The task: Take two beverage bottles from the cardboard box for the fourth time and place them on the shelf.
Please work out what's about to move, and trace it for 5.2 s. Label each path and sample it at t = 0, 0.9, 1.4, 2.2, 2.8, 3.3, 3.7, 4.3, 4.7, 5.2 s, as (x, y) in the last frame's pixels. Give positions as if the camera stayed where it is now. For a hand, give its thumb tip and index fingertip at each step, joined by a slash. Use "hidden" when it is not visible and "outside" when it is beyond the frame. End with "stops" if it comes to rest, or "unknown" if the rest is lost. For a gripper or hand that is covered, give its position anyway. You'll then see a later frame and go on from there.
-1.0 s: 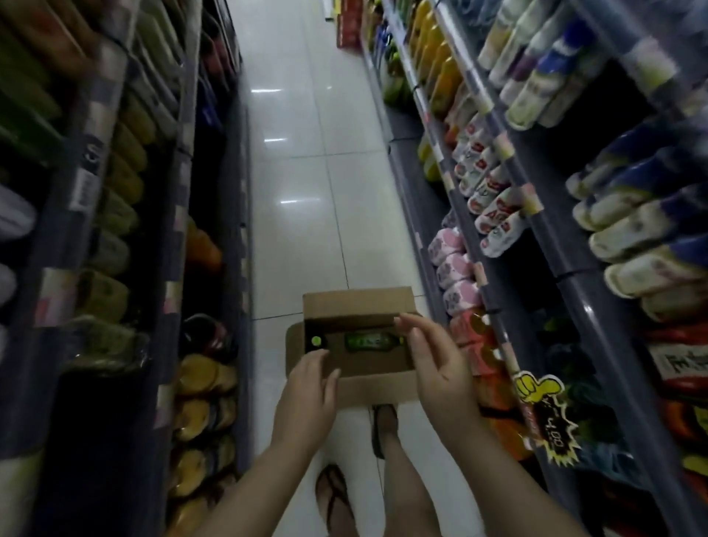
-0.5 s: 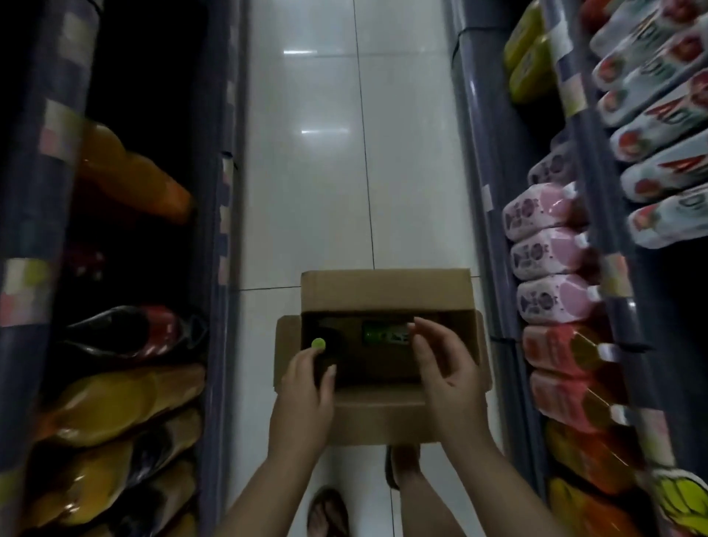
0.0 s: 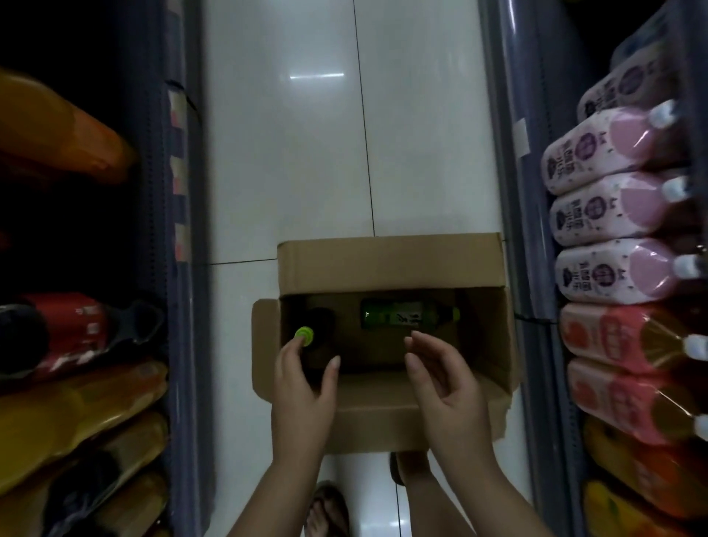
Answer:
green tea bottle with green cap: (310, 338) (310, 338) (319, 324) (348, 426) hidden hidden hidden hidden hidden hidden
green tea bottle with green cap: (407, 314) (407, 314) (406, 316) (506, 423) hidden hidden hidden hidden hidden hidden
left hand: (335, 358)/(307, 329) (333, 342)/(297, 327) (330, 323)/(317, 305) (377, 448)/(370, 414) unknown
right hand: (410, 363)/(412, 334) (424, 318)/(434, 315) (424, 302)/(424, 318) (474, 462)/(527, 373) unknown

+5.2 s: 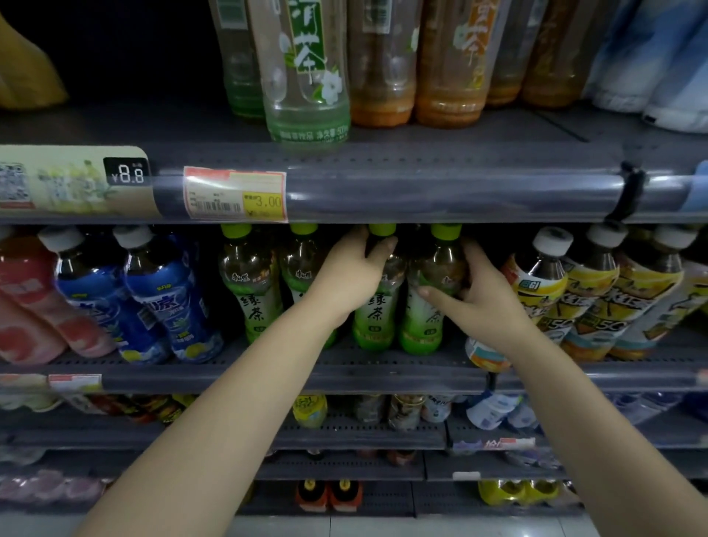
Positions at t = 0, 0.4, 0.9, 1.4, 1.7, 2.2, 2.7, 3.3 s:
green tea bottle with green cap: (303, 272) (303, 272) (303, 272) (309, 287) (308, 287) (299, 293) stops
left hand: (392, 234)/(384, 221) (388, 239)/(364, 217) (336, 294)/(317, 249) (278, 320)/(234, 292) (268, 322)/(246, 298) (280, 363)/(249, 325) (391, 319)/(351, 284) (381, 323)/(363, 298)
right hand: (418, 288)/(437, 242) (405, 288)/(446, 238) (411, 308)/(473, 261) (288, 329)/(334, 292) (297, 322)/(322, 304) (320, 356)/(345, 323) (405, 315)/(432, 301) (403, 319)/(426, 307)

